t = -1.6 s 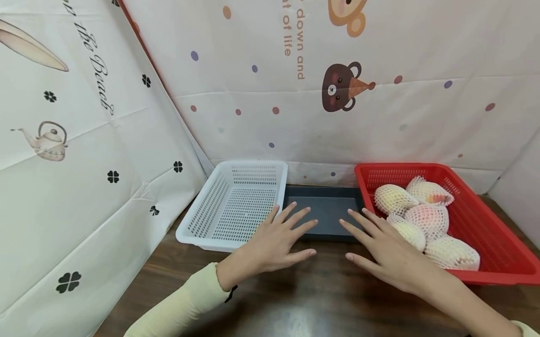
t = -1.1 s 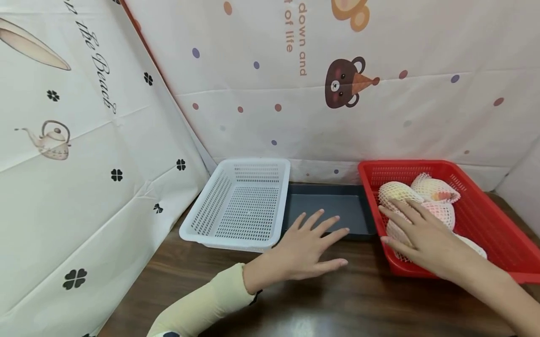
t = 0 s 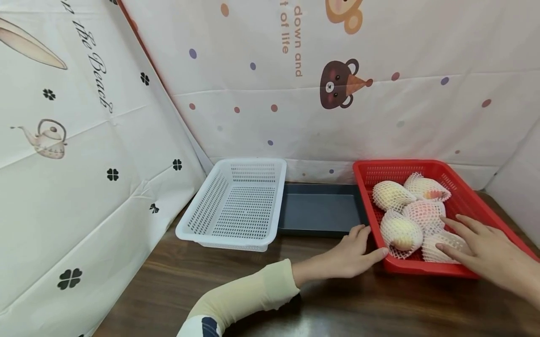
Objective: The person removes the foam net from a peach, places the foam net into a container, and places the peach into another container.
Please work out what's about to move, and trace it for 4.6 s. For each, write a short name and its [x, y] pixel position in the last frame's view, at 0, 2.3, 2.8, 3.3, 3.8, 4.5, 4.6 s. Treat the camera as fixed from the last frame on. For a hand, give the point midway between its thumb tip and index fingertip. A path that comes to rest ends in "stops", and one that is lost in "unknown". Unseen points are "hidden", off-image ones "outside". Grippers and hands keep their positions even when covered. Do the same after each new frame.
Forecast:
pink and yellow peach: [445, 248] [437, 242] [439, 237] [440, 232] [442, 227] [427, 221] [426, 221]
white foam net: [443, 248] [435, 243] [438, 238] [440, 233] [442, 229] [427, 222] [425, 223]
left hand: [384, 239] [388, 235] [386, 235] [385, 234] [386, 233] [371, 229] [367, 228]
right hand: [448, 239] [435, 249] unknown

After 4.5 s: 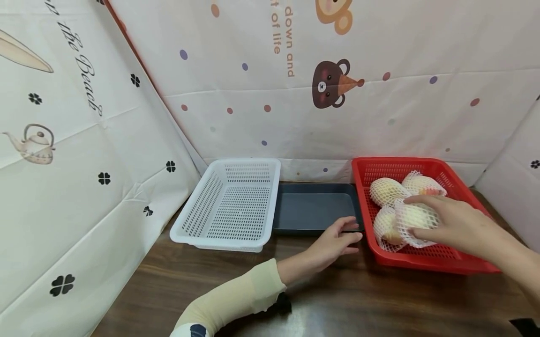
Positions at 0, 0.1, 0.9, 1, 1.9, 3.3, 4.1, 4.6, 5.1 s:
pink and yellow peach: [418, 220] [416, 221] [384, 224] [379, 227] [321, 256] [349, 283] stops
white foam net: [417, 222] [415, 222] [383, 225] [377, 228] [320, 259] [348, 283] stops
left hand: [364, 228] [360, 227] [336, 238] [331, 239] [299, 234] [308, 239] [309, 242] [309, 244] [311, 249]
right hand: [411, 221] [409, 221] [378, 224] [371, 226] [317, 256] [345, 256] [396, 259] [381, 260] [352, 271]

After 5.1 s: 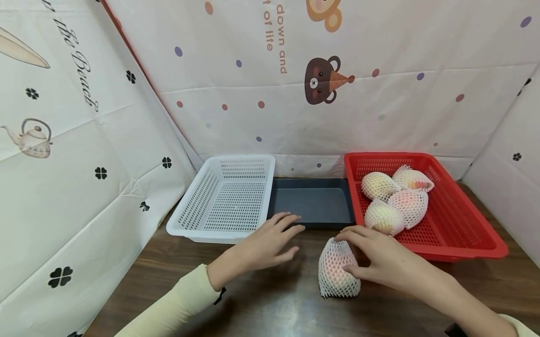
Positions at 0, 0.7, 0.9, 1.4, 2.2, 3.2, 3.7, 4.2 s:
pink and yellow peach: [339, 270] [337, 268] [337, 268] [335, 272] [331, 227] [334, 196] [333, 198] [327, 197]
white foam net: [339, 270] [336, 270] [336, 270] [335, 275] [327, 232] [332, 198] [330, 201] [326, 198]
left hand: [303, 240] [303, 243] [304, 244] [305, 244] [302, 224] [313, 208] stops
right hand: [342, 259] [322, 265] [322, 267] [324, 275] [326, 221] [339, 184] [334, 186] [332, 184]

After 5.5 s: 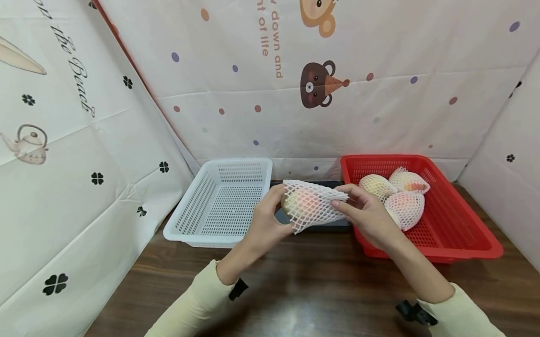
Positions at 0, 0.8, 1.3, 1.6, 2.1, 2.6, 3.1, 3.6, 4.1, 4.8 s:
pink and yellow peach: [301, 204] [279, 203] [268, 203] [263, 204] [261, 205] [258, 207] stops
white foam net: [313, 205] [325, 205] [326, 208] [326, 208] [319, 204] [310, 205] [298, 203] [288, 190] [284, 189] [289, 213]
left hand: [300, 207] [284, 203] [272, 204] [268, 205] [265, 206] [263, 207] stops
right hand: [334, 199] [349, 198] [350, 200] [347, 202] [337, 202] [323, 202] [308, 196] [293, 181] [286, 180] [294, 216]

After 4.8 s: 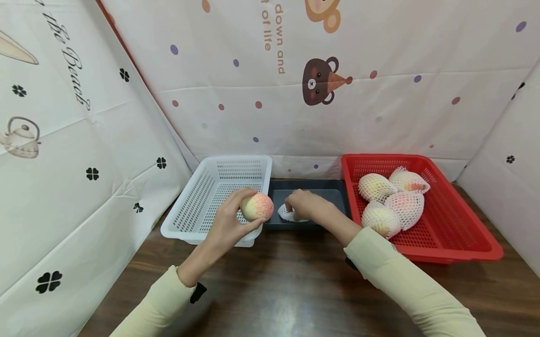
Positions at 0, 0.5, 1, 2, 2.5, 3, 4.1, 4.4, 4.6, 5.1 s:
pink and yellow peach: [256, 208] [255, 208] [252, 206] [248, 202] [238, 199] [227, 194] [230, 188] [231, 188] [232, 190] [238, 209]
white foam net: [289, 212] [287, 198] [291, 205] stops
left hand: [262, 208] [261, 209] [257, 207] [253, 203] [242, 200] [233, 195] [235, 188] [237, 190] [238, 193] [244, 211]
right hand: [294, 215] [290, 198] [286, 215] [284, 207] [275, 210] [268, 212] [264, 214] [264, 214] [265, 213] [267, 209]

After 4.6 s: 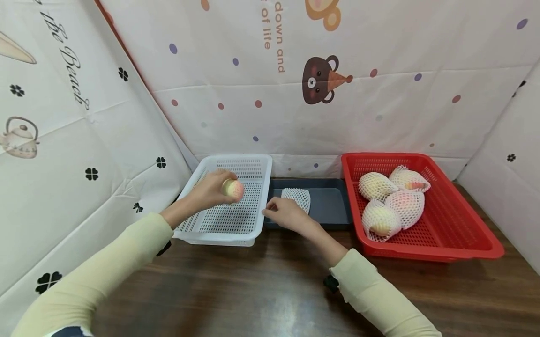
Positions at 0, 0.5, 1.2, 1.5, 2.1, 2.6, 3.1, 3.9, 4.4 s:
pink and yellow peach: [232, 190] [238, 208] [236, 214] [236, 205] [226, 198] stops
left hand: [238, 192] [244, 210] [244, 212] [245, 206] [269, 208] [291, 227] [313, 230] [359, 221] [365, 220]
right hand: [265, 213] [267, 208] [269, 208] [275, 198] [319, 187] [366, 200] [386, 204] [397, 203] [402, 197]

